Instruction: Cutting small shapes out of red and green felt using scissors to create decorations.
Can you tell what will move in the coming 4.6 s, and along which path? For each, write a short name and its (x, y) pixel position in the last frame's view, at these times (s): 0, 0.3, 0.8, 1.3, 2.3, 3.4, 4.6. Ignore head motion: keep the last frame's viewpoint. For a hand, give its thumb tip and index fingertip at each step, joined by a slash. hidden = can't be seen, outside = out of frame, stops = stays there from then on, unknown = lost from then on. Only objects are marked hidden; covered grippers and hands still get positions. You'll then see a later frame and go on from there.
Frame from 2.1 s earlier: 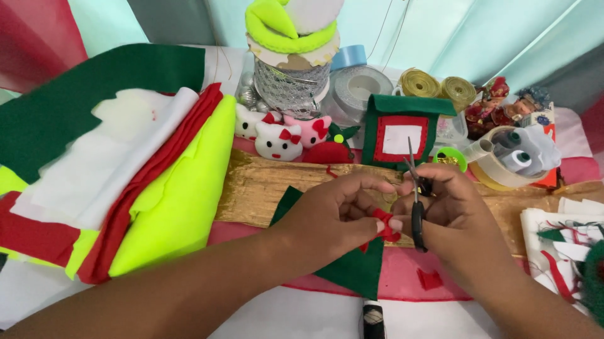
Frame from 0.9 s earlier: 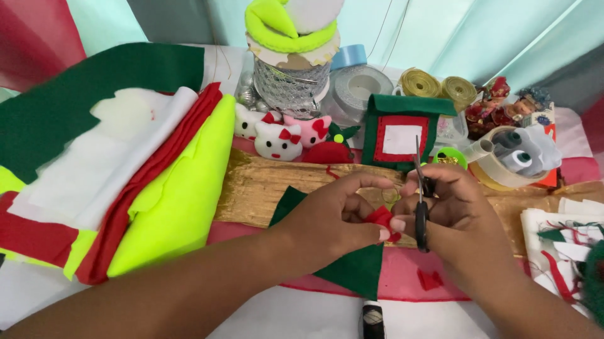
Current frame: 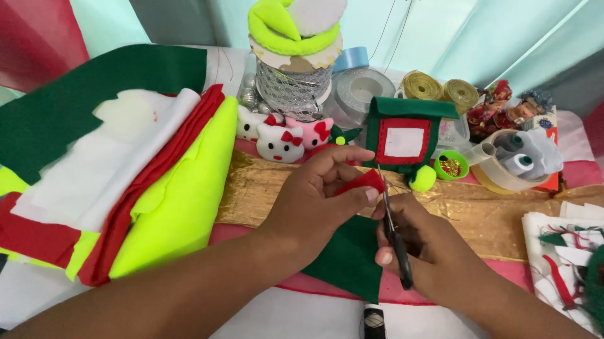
left hand: (375, 193)/(372, 159) (378, 198)/(376, 163) (377, 196)/(375, 163) (374, 195)/(369, 157) (363, 187)/(360, 142) (361, 191)/(362, 145) (368, 191)/(356, 141)

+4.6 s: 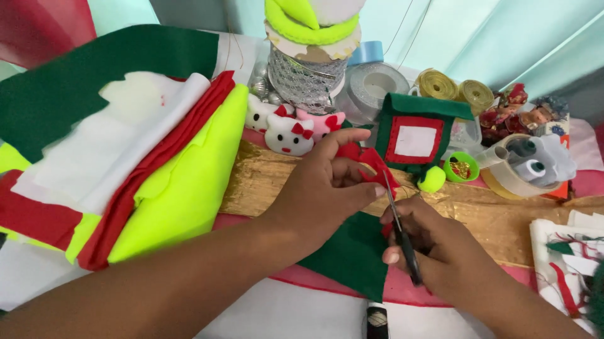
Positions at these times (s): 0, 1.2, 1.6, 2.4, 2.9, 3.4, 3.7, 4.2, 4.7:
black-handled scissors: (399, 228) (406, 233) (406, 230) (408, 234) (407, 232) (406, 230) (409, 216) (455, 208) (451, 210)
small red felt piece: (377, 169) (389, 184) (387, 185) (389, 190) (387, 195) (380, 196) (381, 196) (399, 223) (398, 230)
left hand: (382, 188)/(371, 136) (390, 207)/(381, 141) (383, 198)/(371, 131) (379, 200)/(374, 131) (376, 203)/(375, 133) (377, 201)/(373, 133) (381, 202)/(374, 135) (395, 226)/(411, 210) (395, 234)/(400, 226)
right hand: (383, 249)/(384, 225) (393, 260)/(387, 230) (391, 254)/(391, 229) (398, 260)/(392, 230) (397, 259)/(391, 229) (393, 252)/(393, 232) (393, 237)/(395, 220) (417, 228)/(432, 193) (413, 229)/(428, 198)

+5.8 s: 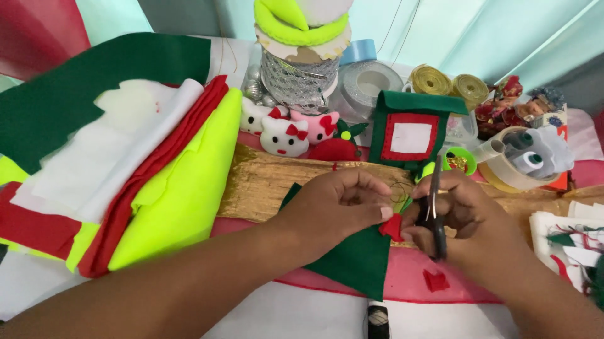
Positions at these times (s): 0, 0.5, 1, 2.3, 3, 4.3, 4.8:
black-handled scissors: (434, 211) (455, 193) (437, 200) (452, 214) (462, 211) (465, 198) (462, 208)
small red felt piece: (392, 226) (391, 219) (390, 221) (397, 215) (403, 223) (409, 206) (398, 217)
left hand: (391, 211)/(389, 197) (378, 220)/(396, 203) (383, 221)/(393, 204) (394, 220)/(402, 196) (406, 233)/(410, 194) (384, 225)/(401, 186) (384, 217)/(401, 181)
right hand: (409, 237)/(418, 195) (418, 212)/(434, 185) (409, 226)/(417, 190) (415, 225)/(438, 203) (413, 220)/(434, 189) (417, 211)/(445, 180) (410, 220)/(432, 186)

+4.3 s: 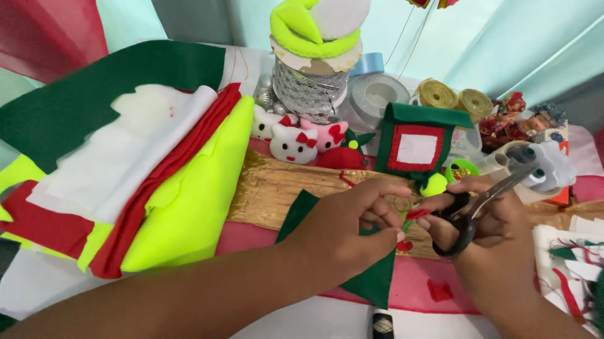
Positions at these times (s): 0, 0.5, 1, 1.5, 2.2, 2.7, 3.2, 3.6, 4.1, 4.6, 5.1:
black-handled scissors: (472, 209) (469, 219) (465, 218) (456, 218) (454, 218) (455, 210) (454, 214) (409, 241) (403, 242) stops
small red felt piece: (416, 215) (407, 226) (409, 233) (398, 228) (405, 230) (397, 228) (404, 231) (389, 196) (396, 204) (394, 203) (391, 209)
left hand: (394, 233)/(410, 196) (394, 225)/(411, 191) (392, 235)/(418, 200) (387, 223)/(402, 190) (398, 228)/(411, 190) (398, 220)/(403, 187) (403, 232)/(408, 204) (389, 196)/(389, 165) (395, 205)/(391, 174) (396, 207)/(392, 177) (392, 207)/(386, 164)
right hand: (425, 220)/(452, 191) (417, 229)/(439, 197) (421, 230)/(436, 201) (412, 239)/(431, 198) (415, 237)/(435, 202) (410, 230)/(427, 200) (412, 233)/(428, 207) (382, 266)/(394, 241) (375, 267)/(390, 244) stops

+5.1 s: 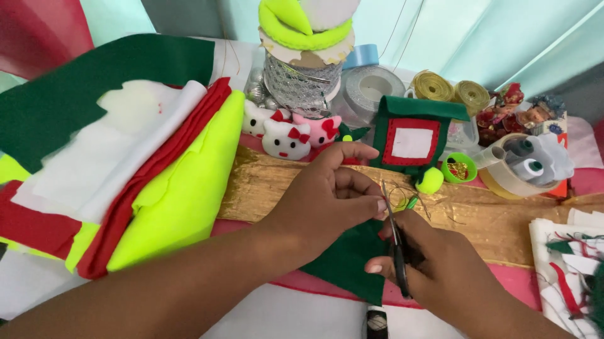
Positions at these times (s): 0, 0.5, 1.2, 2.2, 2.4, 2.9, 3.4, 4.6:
small red felt piece: (383, 205) (376, 212) (374, 210) (382, 213) (381, 213) (376, 215) (375, 215) (384, 209)
left hand: (383, 203)/(379, 159) (374, 211)/(372, 142) (373, 209)/(377, 146) (382, 212)/(380, 149) (382, 212)/(380, 149) (374, 215)/(381, 143) (369, 215)/(380, 131) (382, 205)/(381, 164)
right hand: (369, 264)/(385, 238) (371, 274)/(385, 235) (380, 265)/(390, 229) (371, 269)/(388, 227) (371, 266)/(387, 222) (374, 269)/(386, 225) (379, 266)/(393, 228) (390, 265)/(379, 250)

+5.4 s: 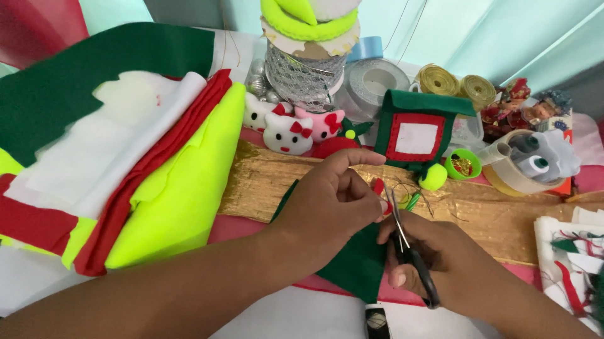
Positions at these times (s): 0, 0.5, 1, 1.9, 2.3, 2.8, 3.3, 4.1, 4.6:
black-handled scissors: (405, 247) (459, 215) (458, 207) (408, 247) (407, 245) (415, 241) (422, 247) (422, 246) (426, 219)
small red felt piece: (387, 207) (400, 227) (404, 232) (390, 206) (388, 207) (391, 205) (392, 212) stops
left hand: (385, 206)/(387, 167) (390, 224)/(402, 191) (399, 225)/(404, 190) (388, 202)/(381, 153) (385, 205)/(380, 153) (390, 200)/(382, 152) (389, 209)/(379, 147) (385, 216)/(379, 141) (390, 208)/(395, 181)
right hand: (390, 268)/(379, 247) (407, 234)/(422, 209) (414, 235)/(426, 203) (389, 275)/(388, 251) (387, 269)/(386, 249) (391, 261)/(396, 246) (399, 275)/(406, 252) (403, 276)/(414, 251) (402, 244)/(402, 204)

